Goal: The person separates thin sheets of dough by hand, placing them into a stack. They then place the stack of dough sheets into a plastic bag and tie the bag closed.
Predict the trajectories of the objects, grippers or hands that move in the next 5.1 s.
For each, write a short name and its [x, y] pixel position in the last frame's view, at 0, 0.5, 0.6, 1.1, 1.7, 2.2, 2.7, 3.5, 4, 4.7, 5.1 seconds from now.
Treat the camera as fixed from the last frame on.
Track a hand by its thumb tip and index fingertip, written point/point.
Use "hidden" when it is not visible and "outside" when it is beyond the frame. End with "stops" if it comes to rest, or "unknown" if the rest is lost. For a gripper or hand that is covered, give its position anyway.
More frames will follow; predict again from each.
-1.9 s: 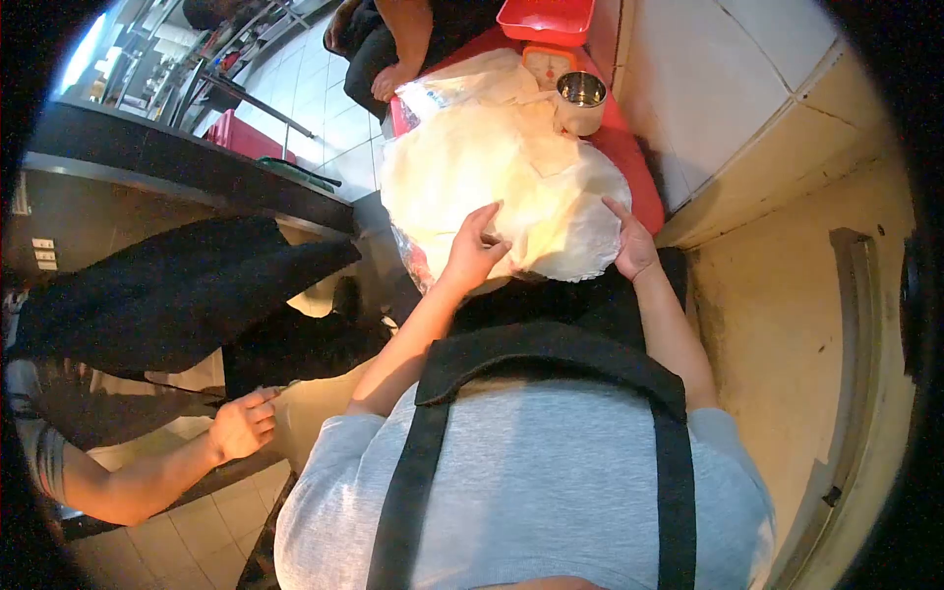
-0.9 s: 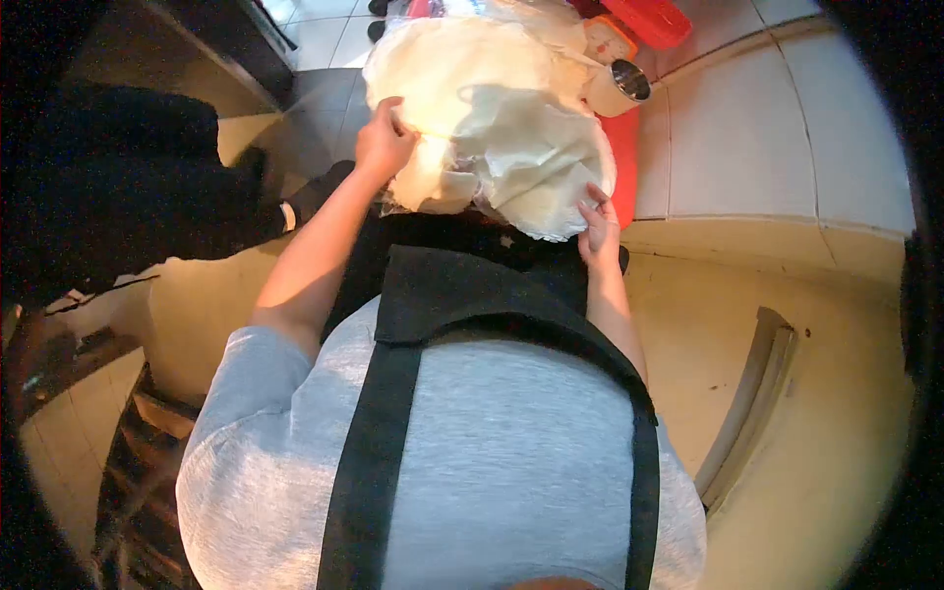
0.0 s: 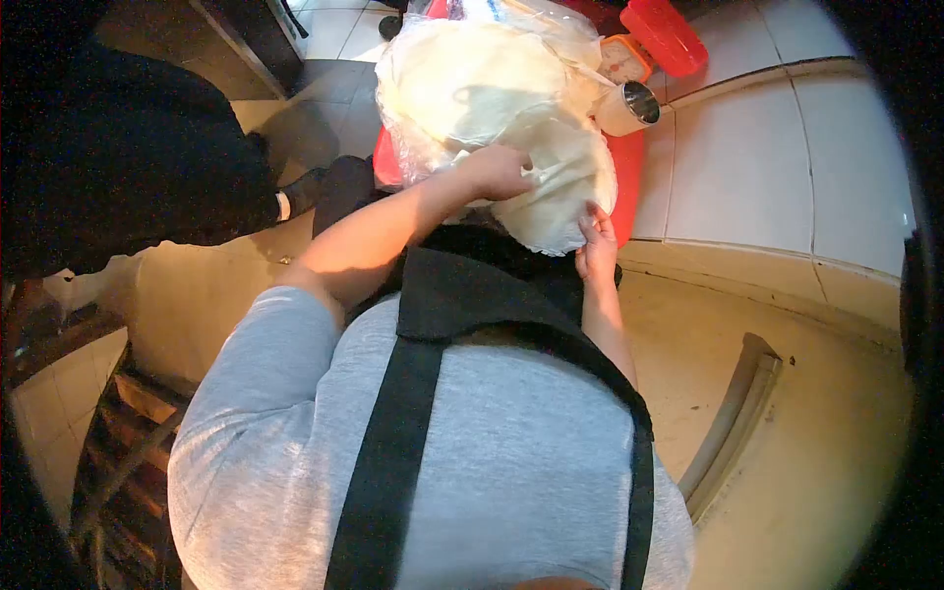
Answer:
thin round dough sheet: [555, 186] [557, 179] [556, 179] [589, 196] [631, 226] [530, 176] [471, 43] [470, 75] stops
torn dough scrap: hidden hidden hidden hidden [429, 225] [429, 225] [429, 225] [429, 225] [500, 248] [595, 52] [595, 52]
left hand: [525, 186]/[524, 171] [527, 135]/[528, 120] [522, 131]/[526, 121] [586, 249]/[593, 228] [410, 207]/[413, 184] [398, 187]/[391, 158] [396, 184]/[389, 159] [409, 208]/[408, 199] [462, 250]/[467, 227] [397, 232]/[396, 212] [400, 228]/[399, 208]
right hand: [581, 220]/[588, 202] [581, 220]/[589, 203] [583, 219]/[588, 202] [611, 221]/[610, 207] [674, 219]/[695, 186] [592, 149]/[600, 104] [509, 83]/[529, 60] [501, 263]/[504, 242] [509, 265]/[508, 248] [594, 158]/[613, 135] [574, 241]/[609, 231]

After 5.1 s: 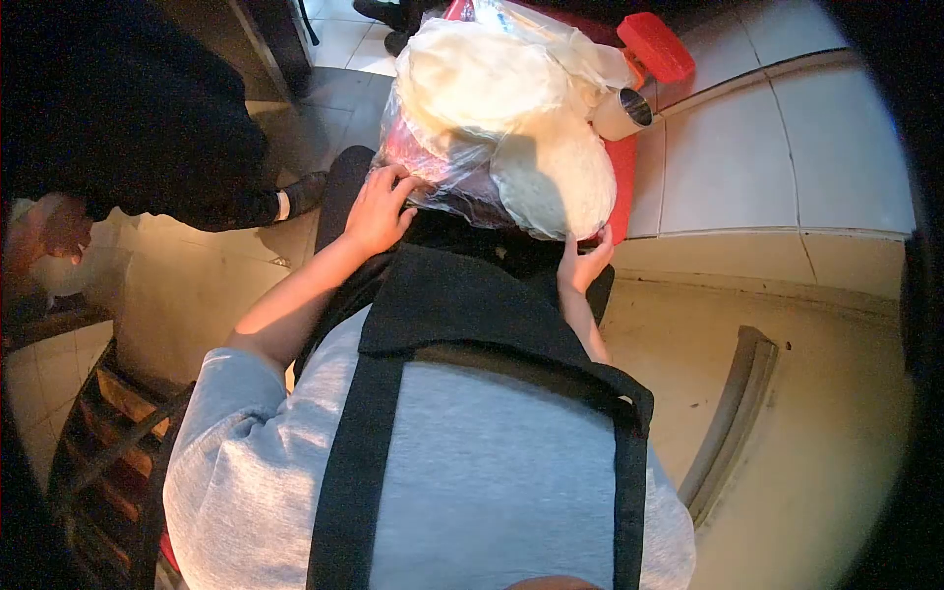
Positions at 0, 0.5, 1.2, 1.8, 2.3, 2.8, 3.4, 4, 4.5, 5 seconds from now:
stack of unseparated dough sheets: [555, 177] [555, 177] [560, 211] [560, 240] [601, 188] [539, 174] [541, 177] stops
left hand: [414, 206]/[415, 186] [418, 217]/[419, 202] [501, 227]/[497, 217] [530, 237]/[540, 195] [593, 171]/[633, 137] [460, 256]/[481, 230] [462, 258]/[463, 241] [457, 257]/[469, 239] [454, 257]/[466, 238] [476, 235]/[479, 238]
right hand: [576, 232]/[608, 223] [573, 236]/[568, 234] [574, 269]/[559, 249] [535, 285]/[510, 270] [648, 251]/[633, 215] [587, 243]/[554, 224] [572, 234]/[551, 223] [552, 233]/[538, 230] [553, 234]/[539, 230] [571, 234]/[563, 231]

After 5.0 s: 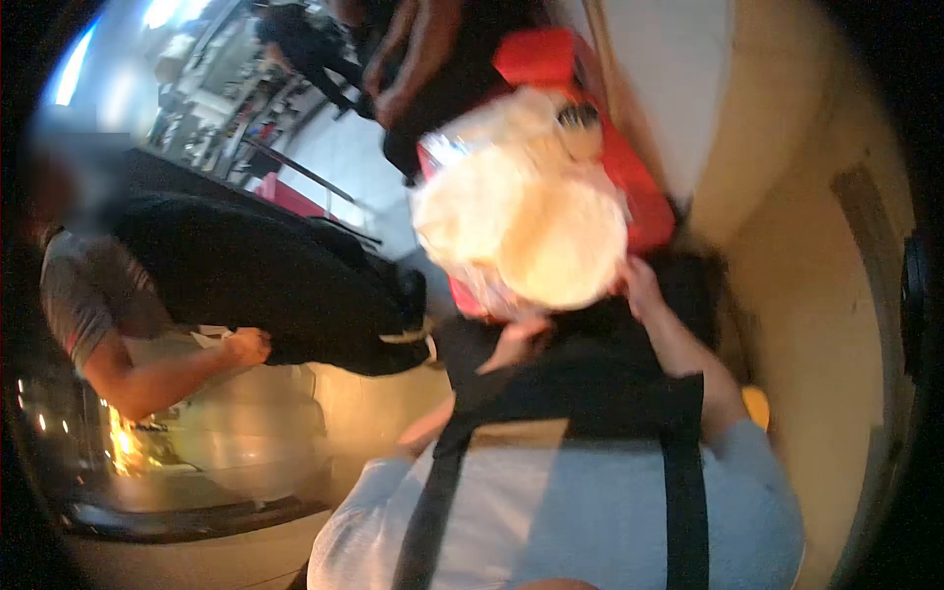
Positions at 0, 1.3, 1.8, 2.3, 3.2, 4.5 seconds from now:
stack of unseparated dough sheets: [563, 245] [563, 235] [568, 230] [571, 237] [562, 239] [579, 283]
left hand: [543, 321]/[548, 322] [607, 269]/[600, 260] [609, 272]/[601, 262] [596, 265]/[597, 263] [583, 267]/[584, 255] [558, 255]/[566, 238]
right hand: [619, 261]/[613, 263] [617, 257]/[612, 257] [614, 264]/[607, 262] [620, 256]/[614, 255] [594, 259]/[600, 253] [603, 240]/[604, 233]

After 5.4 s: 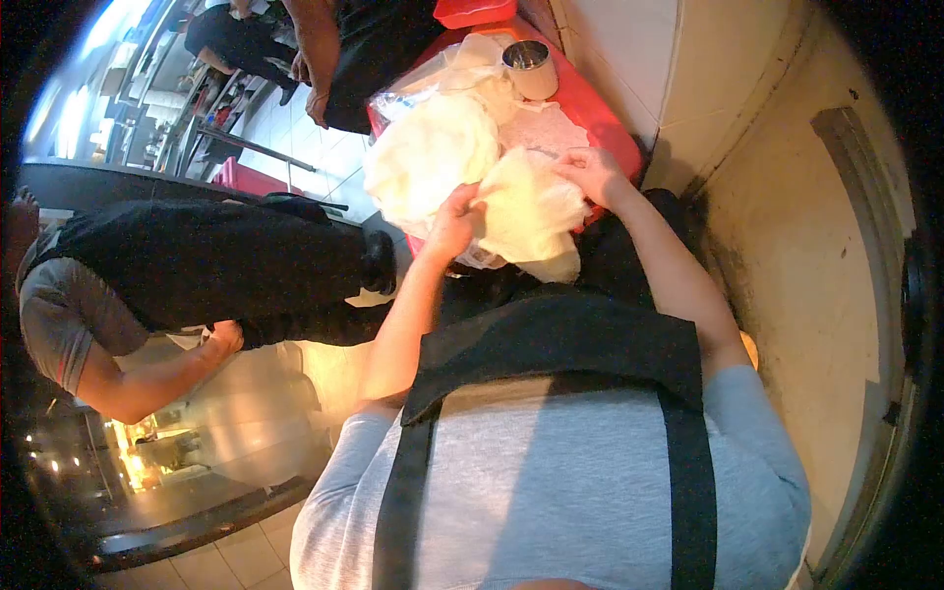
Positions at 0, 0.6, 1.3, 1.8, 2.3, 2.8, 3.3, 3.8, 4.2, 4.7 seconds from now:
stack of unseparated dough sheets: [519, 214] [519, 233] [458, 216] [452, 184] [437, 183] [433, 181] [427, 185] [391, 278] [359, 323] [338, 318]
thin round dough sheet: [555, 192] [538, 217] [567, 191] [537, 152] [515, 155] [502, 186] [512, 180] [584, 145] [451, 143] [384, 152]
left hand: [492, 207]/[500, 189] [490, 207]/[487, 195] [394, 207]/[395, 201] [426, 231]/[406, 233] [439, 222]/[447, 220] [440, 219]/[429, 212] [426, 220]/[409, 208] [342, 285]/[335, 264] [324, 316]/[309, 291] [311, 308]/[298, 288]
right hand: [549, 167]/[552, 168] [517, 190]/[518, 181] [596, 129]/[599, 135] [561, 161]/[562, 140] [510, 188]/[505, 187] [541, 156]/[531, 155] [561, 139]/[547, 136] [628, 99]/[620, 92] [462, 96]/[441, 75] [428, 143]/[423, 107]

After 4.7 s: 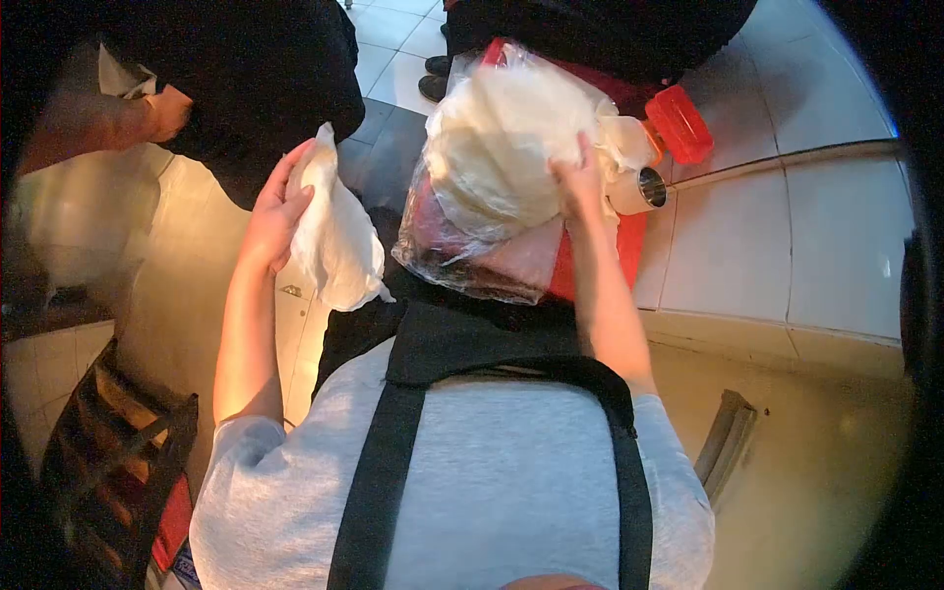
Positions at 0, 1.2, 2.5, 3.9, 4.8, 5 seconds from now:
stack of unseparated dough sheets: [333, 229] [511, 233] [514, 246] [517, 242] [511, 218] [498, 240]
left hand: [314, 189]/[314, 146] [468, 259]/[457, 223] [468, 257]/[459, 220] [482, 258]/[481, 239] [465, 158]/[471, 128] [474, 213]/[480, 186]
right hand: [555, 164]/[581, 136] [554, 274]/[560, 258] [599, 267]/[607, 256] [499, 274]/[500, 277] [573, 263]/[570, 243] [552, 268]/[548, 259]

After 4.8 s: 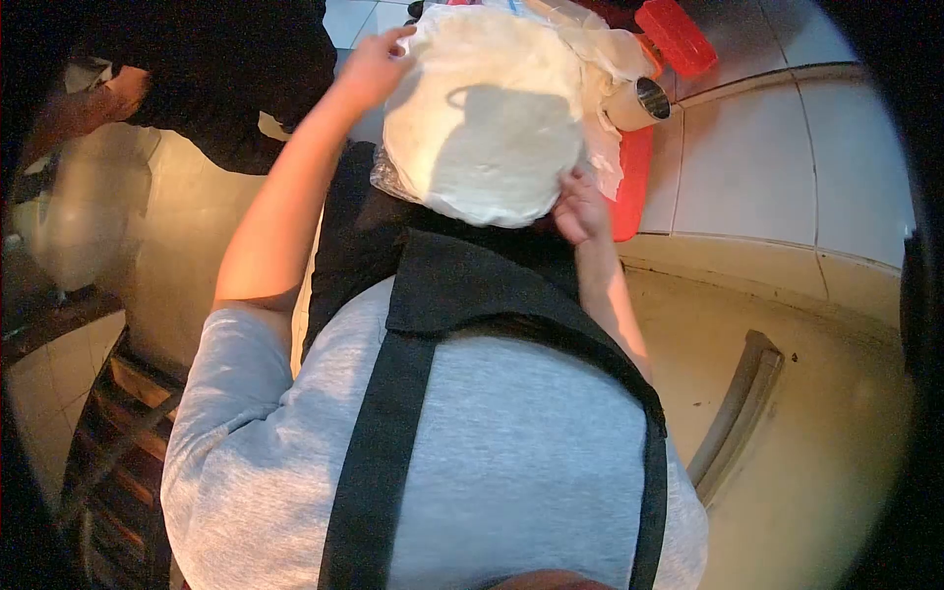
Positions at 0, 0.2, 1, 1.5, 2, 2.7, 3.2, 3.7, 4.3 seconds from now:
stack of unseparated dough sheets: [484, 125] [478, 156] [462, 146] [461, 142] [461, 140] [458, 137] [457, 140] [454, 143] [458, 152]
left hand: [419, 66]/[426, 38] [445, 126]/[449, 99] [530, 173]/[521, 149] [518, 151]/[516, 152] [520, 164]/[518, 166] [519, 163]/[508, 159] [511, 164]/[507, 165] [506, 153]/[494, 141] [491, 156]/[494, 133]
right hand: [564, 173]/[560, 153] [544, 184]/[539, 175] [539, 163]/[531, 158] [521, 168]/[523, 159] [528, 157]/[530, 150] [524, 169]/[520, 164] [525, 169]/[523, 168] [526, 168]/[525, 168] [534, 172]/[532, 165]

